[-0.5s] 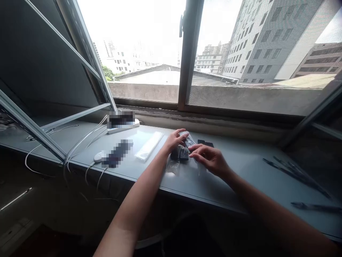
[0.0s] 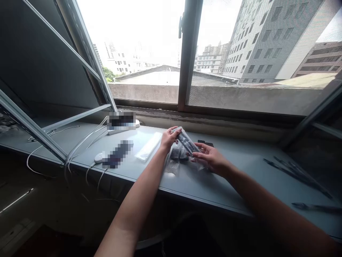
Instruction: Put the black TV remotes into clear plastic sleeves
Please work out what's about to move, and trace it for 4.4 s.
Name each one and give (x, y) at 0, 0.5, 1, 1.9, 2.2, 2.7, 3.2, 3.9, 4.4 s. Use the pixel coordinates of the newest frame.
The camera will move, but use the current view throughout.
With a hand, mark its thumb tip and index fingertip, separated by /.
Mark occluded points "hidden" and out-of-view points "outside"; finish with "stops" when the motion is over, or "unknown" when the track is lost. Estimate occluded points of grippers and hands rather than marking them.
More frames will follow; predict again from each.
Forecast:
black TV remote: (189, 143) (190, 147) (191, 147) (195, 153) (195, 153) (195, 153) (198, 156) (198, 157) (201, 157)
clear plastic sleeve: (190, 145) (192, 150) (193, 151) (194, 147) (192, 145) (190, 142) (189, 140) (186, 138) (171, 130)
left hand: (183, 129)/(179, 127) (185, 130)/(185, 133) (185, 130)/(183, 139) (188, 132)/(183, 145) (186, 130)/(182, 142) (187, 132)/(183, 142) (188, 133)/(184, 145) (191, 135)/(187, 146) (165, 123)/(164, 131)
right hand: (193, 154)/(191, 145) (191, 154)/(188, 159) (190, 155)/(188, 160) (191, 154)/(191, 158) stops

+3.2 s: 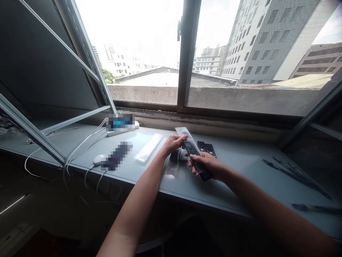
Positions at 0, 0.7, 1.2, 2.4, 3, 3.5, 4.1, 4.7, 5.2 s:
black TV remote: (197, 158) (198, 158) (201, 158) (199, 168) (199, 171) (200, 161) (207, 155) (211, 158) (204, 159)
clear plastic sleeve: (188, 141) (186, 139) (170, 132) (179, 144) (177, 146) (183, 139) (179, 135) (179, 140) (183, 139)
left hand: (188, 135)/(184, 146) (190, 137)/(186, 147) (165, 124)/(164, 133) (177, 129)/(177, 133) (172, 126)/(172, 131) (182, 137)/(183, 133) (176, 132)/(175, 126) (178, 133)/(178, 125) (178, 130)/(186, 130)
right hand: (190, 156)/(191, 160) (190, 155)/(190, 159) (192, 153)/(192, 160) (189, 166)/(180, 164) (189, 173)/(179, 171) (189, 159)/(184, 160) (198, 144)/(199, 154) (207, 145)/(193, 146) (197, 150)/(185, 151)

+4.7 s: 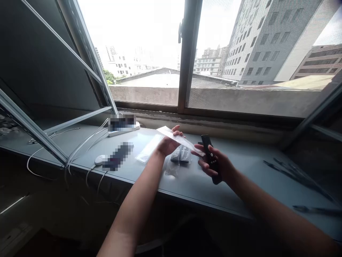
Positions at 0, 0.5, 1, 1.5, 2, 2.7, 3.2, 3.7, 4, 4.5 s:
black TV remote: (212, 159) (205, 160) (207, 157) (206, 161) stops
clear plastic sleeve: (180, 141) (184, 140) (178, 137) (179, 145) (185, 140) (152, 146) stops
left hand: (179, 134)/(178, 126) (179, 130)/(186, 131) (177, 135)/(177, 126) (181, 135)/(184, 125) (179, 129)/(183, 130) (158, 138)/(156, 132) (161, 148)/(152, 140) (155, 153)/(153, 140) (154, 156)/(152, 141) (150, 158)/(151, 137)
right hand: (207, 146)/(194, 147) (197, 151)/(186, 151) (200, 146)/(194, 153) (198, 149)/(188, 153) (195, 151)/(185, 151) (194, 154)/(186, 151) stops

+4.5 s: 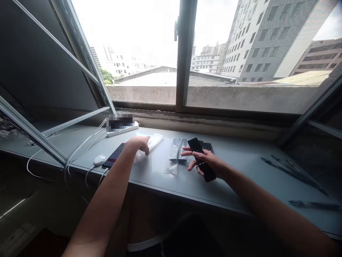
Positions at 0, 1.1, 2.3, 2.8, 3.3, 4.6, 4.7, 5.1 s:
black TV remote: (201, 159) (202, 156) (202, 144) (201, 144) (202, 143) (201, 148) (200, 143) (201, 144)
left hand: (148, 157)/(150, 136) (186, 124)/(188, 132) (176, 129)/(180, 137) (177, 130)/(180, 138) stops
right hand: (192, 153)/(184, 149) (195, 145)/(192, 152) (202, 140)/(199, 140) (202, 141)/(198, 139) (203, 140)/(196, 139) (195, 150)/(195, 145) (195, 148)/(194, 143) (203, 139)/(194, 140)

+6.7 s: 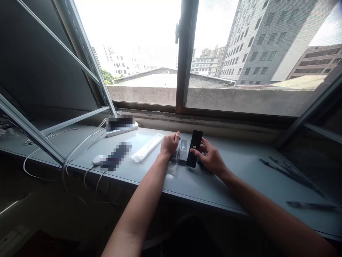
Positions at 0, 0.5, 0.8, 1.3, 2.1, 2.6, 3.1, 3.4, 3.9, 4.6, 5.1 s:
black TV remote: (194, 148) (195, 153) (195, 154) (194, 156) (192, 147) stops
black TV remote in clear sleeve: (183, 151) (183, 151) (183, 151) (183, 151) (183, 150) (183, 150) (183, 149) (184, 149) (183, 149) (192, 150) (188, 148)
left hand: (179, 132)/(181, 140) (179, 132)/(181, 140) (179, 132)/(181, 140) (179, 132)/(181, 140) (180, 133)/(182, 142) (180, 134)/(182, 141) (180, 133)/(182, 141) (179, 133)/(181, 141) (179, 133)/(181, 141) (179, 144)/(189, 137) (187, 144)/(192, 139)
right hand: (191, 150)/(195, 137) (193, 149)/(189, 144) (193, 150)/(190, 146) (192, 151)/(191, 150) (184, 160)/(183, 163) (186, 159)/(185, 163) (187, 158)/(185, 161) (189, 155)/(188, 156) (187, 156)/(187, 154) (196, 145)/(200, 143) (195, 146)/(199, 144)

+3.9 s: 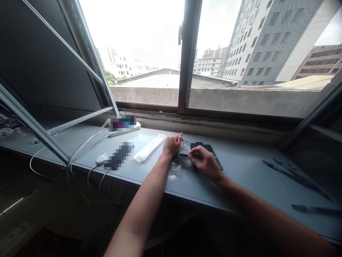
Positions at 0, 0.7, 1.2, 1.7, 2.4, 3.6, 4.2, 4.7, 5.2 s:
black TV remote in clear sleeve: (185, 150) (194, 151) (190, 149) (191, 141) (190, 144) (192, 151) (192, 152) stops
left hand: (182, 134)/(183, 141) (181, 144)/(191, 137) (190, 145)/(194, 140) (189, 140)/(196, 136) (179, 128)/(184, 129) (184, 129)/(189, 133) (185, 129)/(191, 136) (187, 131)/(193, 138) unknown
right hand: (190, 156)/(190, 155) (199, 146)/(202, 144) (197, 146)/(201, 145) (196, 146)/(193, 145) (192, 156)/(189, 150) (189, 159)/(189, 159) stops

